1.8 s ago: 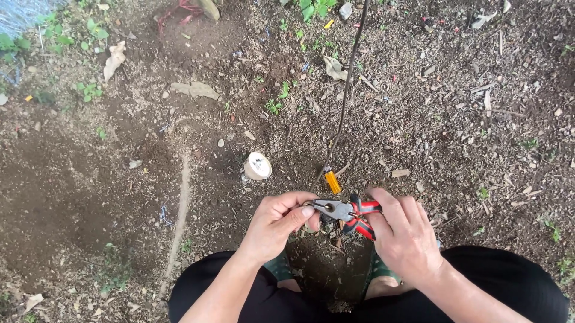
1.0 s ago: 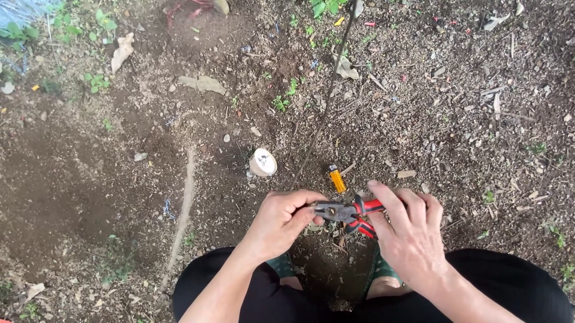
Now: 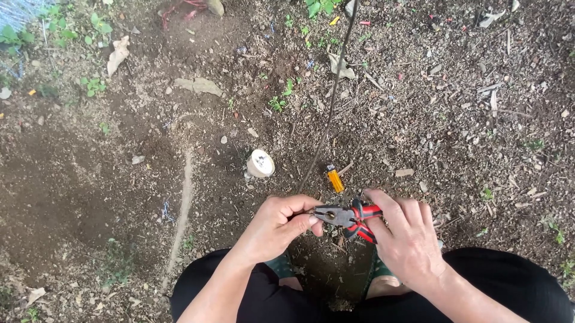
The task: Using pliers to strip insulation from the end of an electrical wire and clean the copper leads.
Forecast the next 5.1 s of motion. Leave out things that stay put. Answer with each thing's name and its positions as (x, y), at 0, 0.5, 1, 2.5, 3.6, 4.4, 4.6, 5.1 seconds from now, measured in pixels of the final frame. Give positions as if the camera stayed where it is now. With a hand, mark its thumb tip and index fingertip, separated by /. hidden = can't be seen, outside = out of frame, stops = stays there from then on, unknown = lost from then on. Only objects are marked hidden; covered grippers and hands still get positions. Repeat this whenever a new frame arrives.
red and black pliers: (354, 218) (359, 211) (354, 217) (362, 221) (362, 208) (353, 215) (352, 214) (361, 215)
dark electrical cable: (328, 126) (328, 120) (289, 127) (294, 130) (277, 121) (284, 118) (289, 116) (289, 127)
left hand: (316, 218)/(327, 222) (314, 197)/(303, 180) (344, 219)/(340, 225) (310, 199)/(320, 203) (311, 195)/(317, 193) (312, 200)/(317, 200) (310, 199)/(314, 200) (337, 226)/(331, 196)
right hand: (379, 215)/(376, 221) (363, 236)/(358, 231) (355, 249)/(344, 244) (385, 227)/(377, 220) (359, 230)/(371, 209) (374, 216)/(370, 214) (379, 214)/(370, 213) (357, 232)/(379, 231)

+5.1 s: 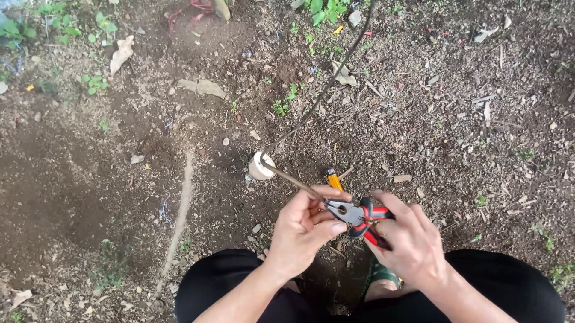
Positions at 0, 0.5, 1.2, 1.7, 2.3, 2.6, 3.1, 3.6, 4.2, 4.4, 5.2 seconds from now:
red and black pliers: (364, 217) (355, 208) (473, 131) (366, 197) (355, 195) (357, 200) (351, 202) (352, 198) (356, 205) (354, 202) (356, 194)
dark electrical cable: (296, 128) (289, 120) (262, 170) (254, 159) (296, 117) (294, 111) (292, 109) (288, 115) (290, 116) (293, 122) (291, 122)
left hand: (345, 225)/(339, 195) (312, 185)/(318, 177) (296, 175)/(313, 173) (298, 175)/(294, 166) (311, 177)/(308, 171) (311, 180)/(310, 174) (308, 183)/(306, 179) (305, 178)/(303, 173) (311, 182)/(312, 176) (335, 195)/(336, 168) (314, 171)/(326, 166)
right hand: (360, 233)/(381, 233) (356, 227)/(369, 199) (444, 163)/(456, 139) (355, 225)/(365, 199) (368, 203)/(368, 194) (379, 213)/(373, 201) (368, 203)/(371, 203) (354, 216)/(374, 204) (366, 216)/(364, 197) (349, 222)/(351, 214) (358, 211)/(366, 189)

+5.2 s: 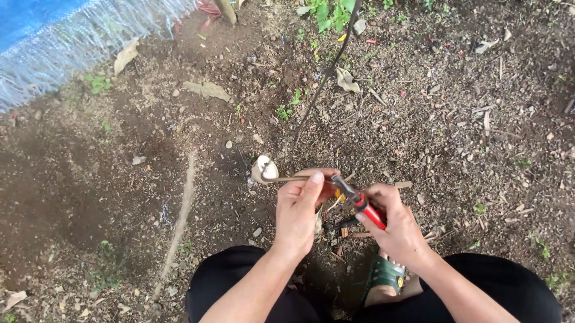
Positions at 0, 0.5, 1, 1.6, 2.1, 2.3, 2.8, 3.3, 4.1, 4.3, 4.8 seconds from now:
red and black pliers: (360, 201) (355, 201) (416, 147) (382, 178) (352, 190) (375, 188) (398, 194) (402, 187) (393, 210) (384, 209) (385, 213)
dark electrical cable: (299, 128) (295, 119) (355, 219) (344, 180) (327, 118) (302, 174) (282, 131) (300, 126) (304, 127) (314, 124) (325, 139)
left hand: (323, 178)/(334, 174) (268, 185)/(305, 184) (402, 275)/(397, 262) (255, 162)/(276, 193) (297, 175)/(304, 210) (355, 217)/(354, 211) (327, 187)/(325, 177) (326, 184)/(325, 177) (335, 193)/(335, 186) (345, 199)/(343, 190) (366, 225)/(360, 229)
right hand: (362, 218)/(370, 196) (351, 219)/(352, 197) (404, 188)/(388, 185) (358, 216)/(352, 177) (342, 229)/(349, 236) (358, 227)/(362, 234) (415, 204)/(410, 202) (426, 212)/(417, 197) (378, 233)/(372, 207) (367, 233)/(367, 221) (374, 230)/(376, 227)

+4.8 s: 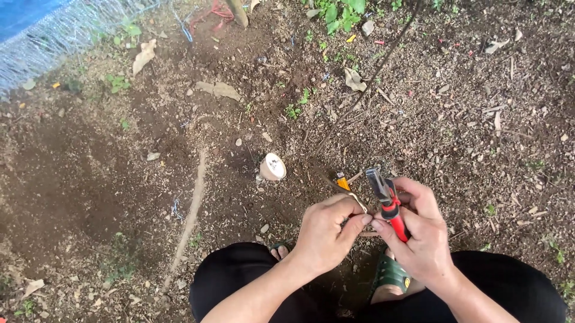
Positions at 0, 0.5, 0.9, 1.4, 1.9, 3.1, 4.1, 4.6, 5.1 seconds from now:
red and black pliers: (389, 205) (405, 187) (409, 180) (434, 169) (441, 164) (416, 173) (422, 172) (418, 174) (421, 180)
dark electrical cable: (331, 133) (344, 127) (343, 120) (342, 120) (345, 120) (354, 118) (362, 119) (341, 121) (347, 122)
left hand: (369, 216)/(364, 220) (360, 208)/(362, 220) (372, 221)/(373, 232) (389, 227)/(386, 239) (393, 242)/(390, 252) (393, 235)/(378, 253) (384, 229)/(378, 229) (385, 225)/(382, 218) (387, 225)/(386, 219)
right hand: (377, 222)/(380, 219) (372, 232)/(372, 193) (379, 213)/(374, 207) (392, 197)/(397, 196) (398, 193)/(404, 195) (388, 207)/(384, 215) (399, 210)/(394, 213) (390, 219)/(389, 208) (394, 219)/(391, 216)

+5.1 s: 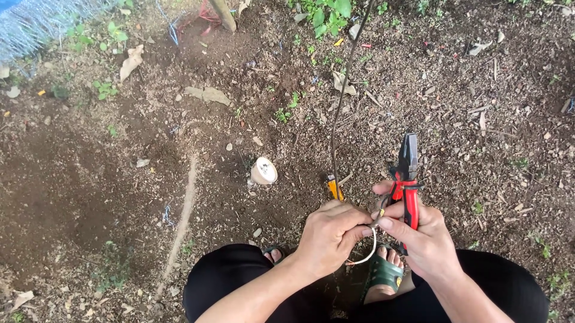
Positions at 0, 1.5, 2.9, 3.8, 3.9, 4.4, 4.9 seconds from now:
red and black pliers: (406, 183) (373, 220) (376, 222) (370, 229) (369, 231) (377, 267) (396, 234)
dark electrical cable: (333, 127) (345, 129) (325, 136) (329, 135) (327, 134) (329, 144) (334, 127)
left hand: (374, 228)/(373, 222) (361, 234)/(365, 240) (323, 218)/(322, 222) (336, 214)/(334, 229) (338, 214)/(334, 230) (335, 249)/(316, 253) (357, 237)/(341, 247)
right hand: (381, 222)/(378, 220) (368, 225)/(372, 224) (396, 244)/(390, 220) (376, 245)/(377, 235) (374, 256)/(374, 245) (409, 305)/(389, 282) (418, 281)/(402, 269)

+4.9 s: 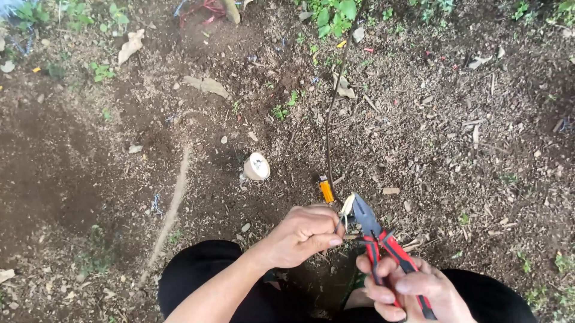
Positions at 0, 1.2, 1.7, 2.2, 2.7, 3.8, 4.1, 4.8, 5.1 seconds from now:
red and black pliers: (379, 240) (365, 208) (354, 210) (334, 185) (335, 162) (348, 191) (338, 208) (349, 219) (347, 221)
dark electrical cable: (327, 130) (290, 124) (338, 126) (327, 105) (304, 108) (323, 124) (317, 194) (306, 133) (282, 130)
left hand: (340, 241)/(323, 250) (295, 182)/(305, 198) (319, 192)/(319, 214) (293, 167)/(296, 172) (300, 146)/(297, 160) (307, 193)/(314, 166) (303, 193)/(308, 191) (314, 204)/(313, 203) (313, 198)/(313, 202)
right hand: (397, 288)/(382, 275) (355, 242)/(353, 224) (347, 239)/(344, 220) (341, 205)/(345, 200) (325, 190)/(324, 184) (340, 227)/(331, 227) (332, 246)/(318, 221) (344, 256)/(327, 227) (359, 259)/(330, 236)

